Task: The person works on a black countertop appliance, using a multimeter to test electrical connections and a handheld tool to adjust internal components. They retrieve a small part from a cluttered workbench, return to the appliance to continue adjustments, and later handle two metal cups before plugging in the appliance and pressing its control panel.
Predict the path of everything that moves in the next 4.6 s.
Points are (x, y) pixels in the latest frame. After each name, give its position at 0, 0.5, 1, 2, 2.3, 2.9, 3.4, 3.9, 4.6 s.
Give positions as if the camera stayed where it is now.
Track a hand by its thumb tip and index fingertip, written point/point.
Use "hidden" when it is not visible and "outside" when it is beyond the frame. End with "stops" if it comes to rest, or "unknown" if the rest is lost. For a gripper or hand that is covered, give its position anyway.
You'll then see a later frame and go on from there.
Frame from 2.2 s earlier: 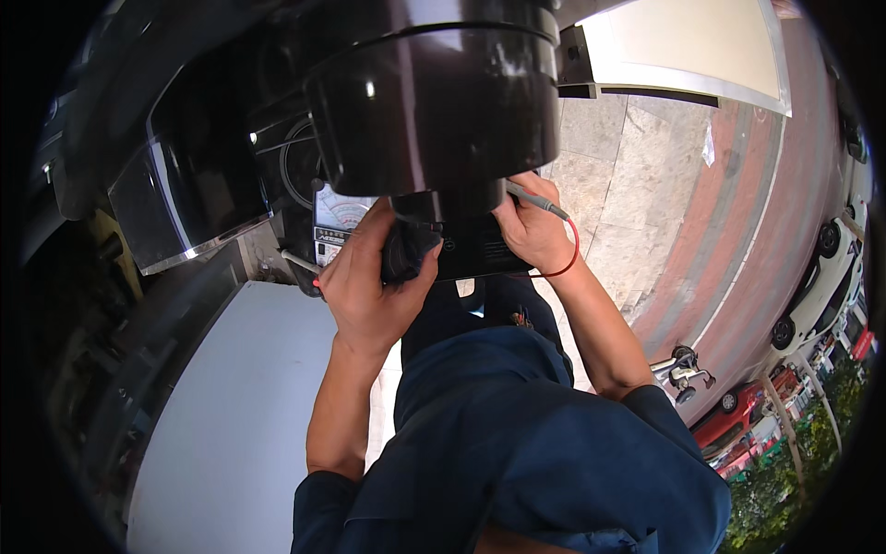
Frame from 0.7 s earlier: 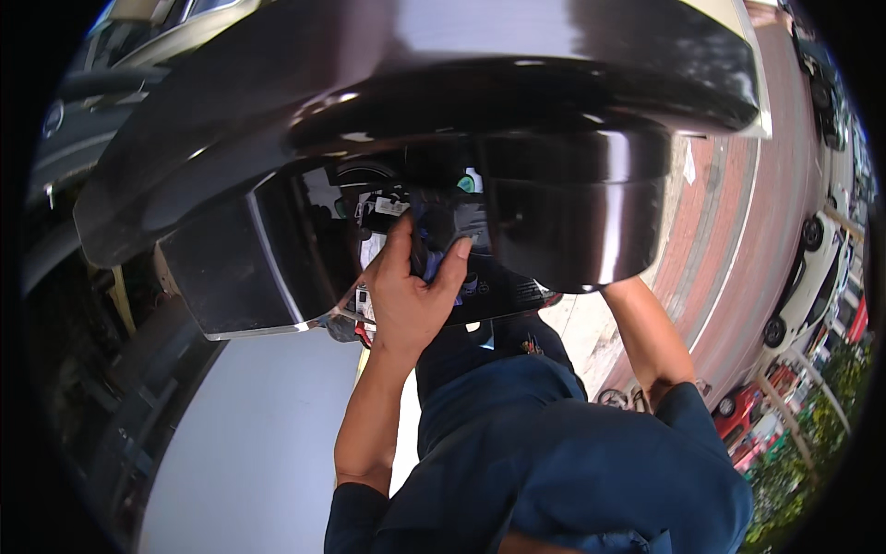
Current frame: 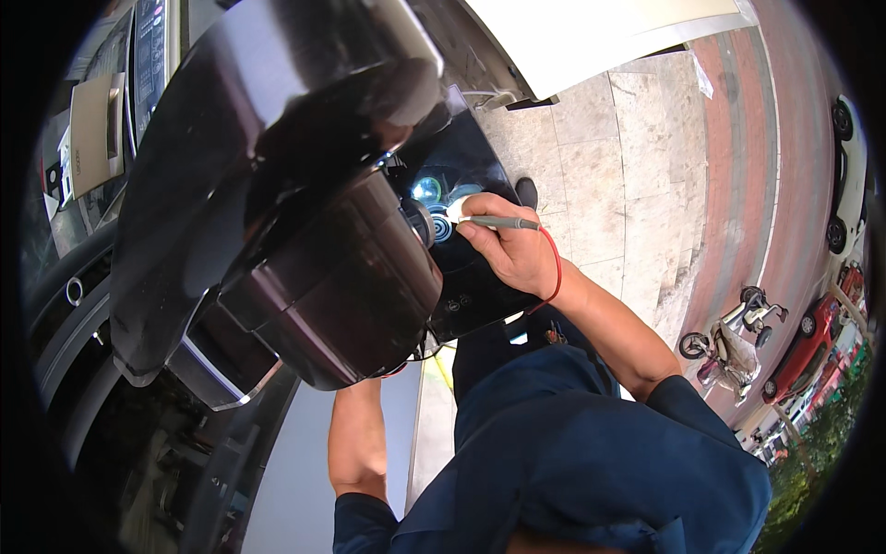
gray headlamp with blue strap: (417, 224) (401, 234) (398, 232) hidden hidden hidden hidden (444, 319) (452, 347)
test probe with red lead: (501, 222) (490, 243) (489, 245) hidden hidden hidden (503, 321) (472, 312) (407, 364)
left hand: (372, 261)/(360, 243) (377, 254)/(368, 236) (363, 251)/(352, 241) (383, 262)/(337, 232) (384, 259)/(333, 227) (382, 264)/(346, 231) (403, 293)/(376, 271) (463, 315)/(414, 280) (425, 351)/(415, 295)
right hand: (461, 227)/(464, 213) (459, 242)/(462, 225) (456, 246)/(458, 226) (444, 229)/(440, 214) (453, 226)/(438, 211) (455, 232)/(449, 222) (466, 276)/(451, 264) (478, 309)/(455, 259) (482, 332)/(448, 273)

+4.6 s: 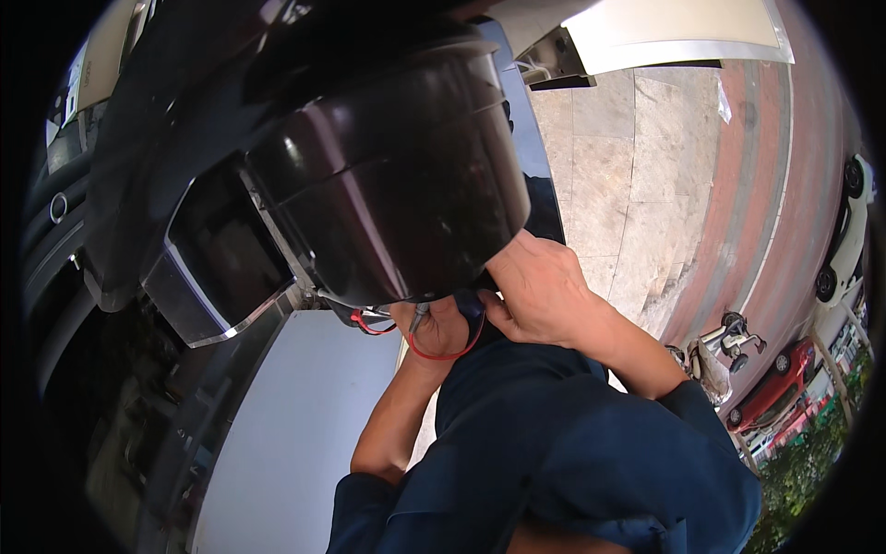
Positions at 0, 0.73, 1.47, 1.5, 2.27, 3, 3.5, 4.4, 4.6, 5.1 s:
gray headlamp with blue strap: (469, 302) (542, 292) (529, 175) (525, 176) (519, 202) (514, 205) (506, 210) (511, 200) stops
test probe with red lead: (419, 313) (477, 315) (433, 182) (431, 181) (440, 177) (432, 182) (436, 179) (427, 176) (426, 179) (417, 173)
left hand: (445, 300)/(436, 242) (502, 313)/(501, 256) (384, 200)/(388, 189) (382, 199)/(388, 188) (390, 186)/(383, 174) (415, 191)/(406, 179) (427, 188)/(422, 175) (442, 171)/(439, 166) (449, 172)/(443, 169) (445, 166)/(442, 169)
right hand: (498, 292)/(477, 223) (513, 268)/(517, 220) (497, 200)/(543, 129) (494, 204)/(540, 130) (485, 240)/(527, 164) (487, 241)/(529, 170) (486, 241)/(504, 171) (484, 237)/(525, 165) stops

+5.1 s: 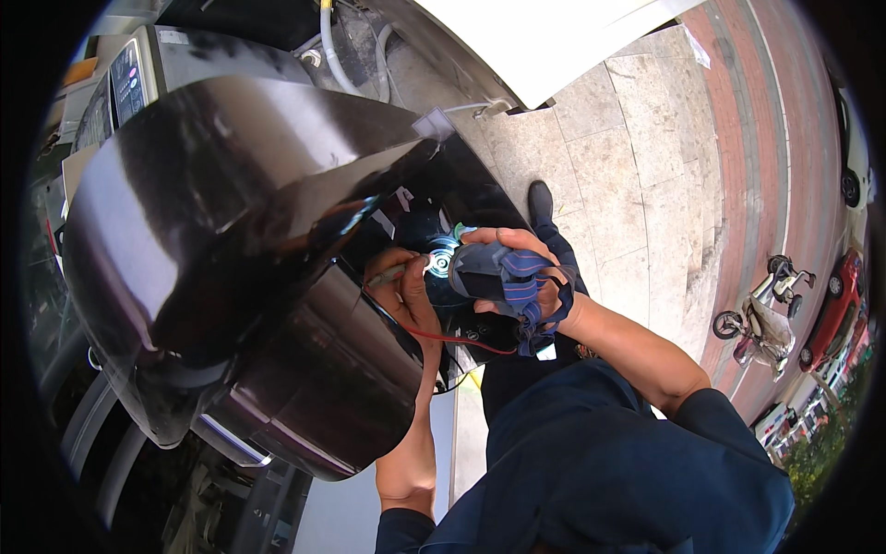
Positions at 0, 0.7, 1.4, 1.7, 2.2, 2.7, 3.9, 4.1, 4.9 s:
test probe with red lead: (390, 274) (413, 263) (407, 271) (414, 268) (403, 282) (405, 288) (387, 240) (403, 253) (419, 263)
left hand: (413, 260)/(415, 260) (396, 261)/(393, 258) (388, 278)/(375, 270) (401, 277)/(389, 270) (417, 270)/(413, 264) (412, 276)/(410, 270) (409, 232)/(401, 238) (397, 234)/(394, 240) (404, 259)/(391, 262)

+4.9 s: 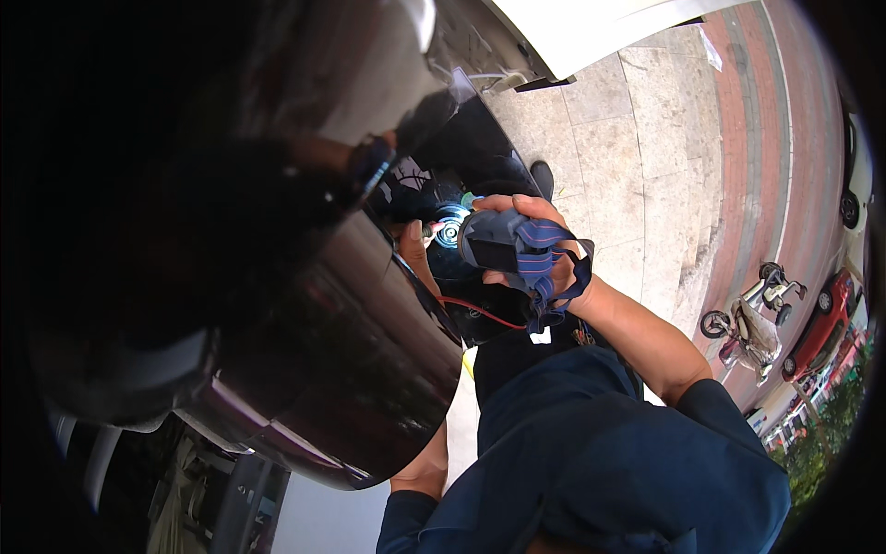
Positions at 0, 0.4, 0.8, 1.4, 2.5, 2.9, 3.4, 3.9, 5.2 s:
test probe with red lead: (428, 231) (421, 226) (420, 232) (427, 235) (406, 240) (406, 206) (400, 212) (404, 240) (428, 230)
left hand: (412, 227)/(397, 228) (390, 227)/(378, 226) (400, 233)/(382, 230) (410, 236)/(396, 230) (438, 217)/(429, 221) (442, 201)/(433, 205) (429, 199)/(421, 205) (429, 220)/(428, 217) (414, 231)/(409, 229)

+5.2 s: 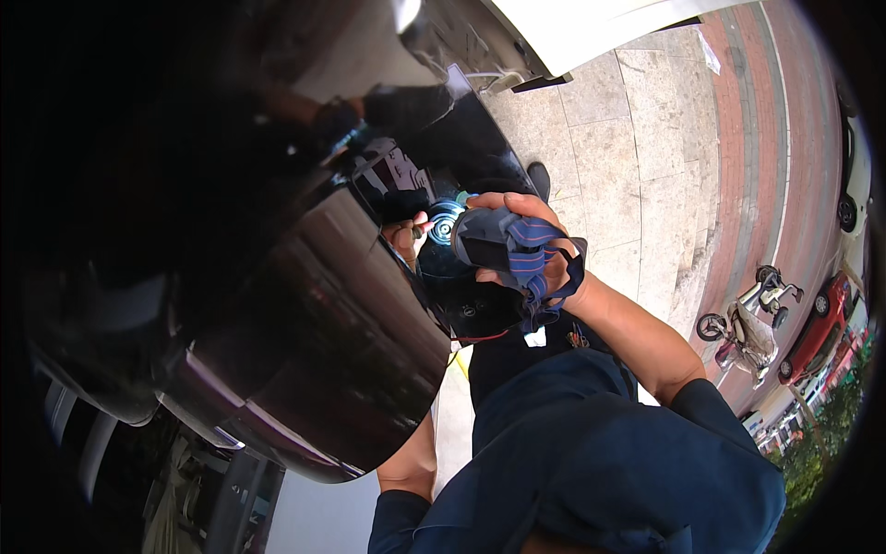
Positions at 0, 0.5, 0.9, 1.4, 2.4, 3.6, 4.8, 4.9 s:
analog multimeter: hidden hidden hidden hidden (358, 420) (369, 378) (154, 388) (145, 385)
gray headlamp with blue strap: (496, 242) (495, 242) (497, 242) (512, 226) (430, 460) (355, 491) (213, 477) (194, 452)
test probe with red lead: (418, 230) (418, 233) (419, 233) hidden hidden (339, 487) (212, 479) (194, 453)
left hand: (403, 232)/(399, 229) (404, 234)/(398, 232) (409, 231)/(401, 227) (405, 294)/(403, 282) (435, 492)/(427, 431) (358, 508)/(355, 482) (210, 481)/(216, 473) (194, 456)/(197, 452)
right hand: (480, 282)/(497, 199) (480, 285)/(498, 198) (479, 285)/(501, 195) (482, 270)/(509, 172) (440, 459)/(399, 458) (399, 371)/(333, 392) (156, 389)/(141, 398) (147, 387)/(133, 395)

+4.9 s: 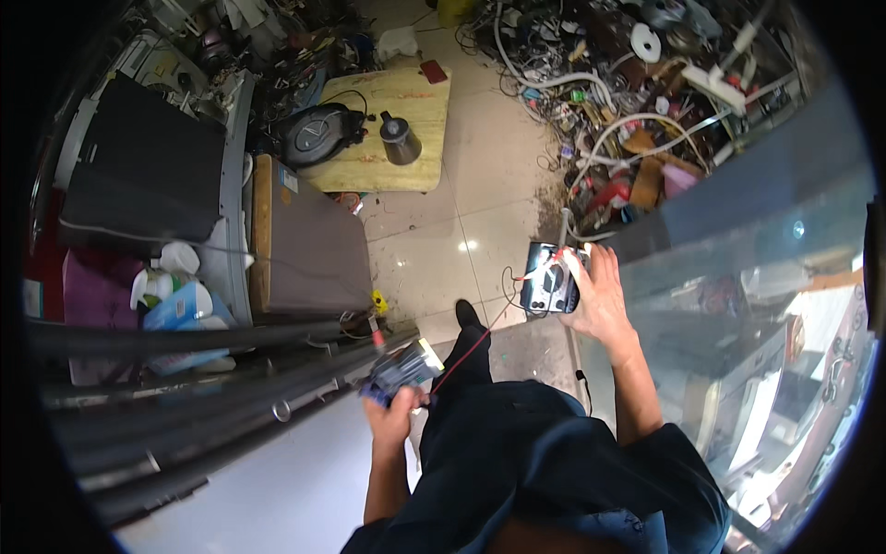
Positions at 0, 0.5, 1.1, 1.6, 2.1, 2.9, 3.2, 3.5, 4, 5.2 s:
analog multimeter: (555, 278) (533, 117) (458, 29) outside (372, 17) (366, 63) (385, 87) (394, 103) (384, 95) (384, 95)
gray headlamp with blue strap: (403, 370) (417, 144) (428, 54) (385, 9) (383, 33) (383, 8) outside (391, 16) (375, 34) (277, 58)
test probe with red lead: (378, 338) (399, 116) (410, 50) (367, 12) (369, 44) (382, 16) hidden hidden hidden (321, 49)
left hand: (404, 386)/(401, 375) (410, 137)/(421, 137) (415, 51)/(421, 59) (374, 12)/(380, 15) (380, 35)/(378, 41) (390, 2)/(384, 17) outside/(392, 6) (397, 7)/(398, 23) (375, 34)/(376, 37) (318, 45)/(317, 57)
right hand: (561, 305)/(567, 247) (541, 145)/(535, 86) (484, 42)/(445, 10) outside (384, 9)/(363, 21) (366, 64)/(377, 65) (388, 87)/(399, 82) (396, 100)/(408, 97) (364, 46)/(372, 55) (277, 51)/(283, 57)

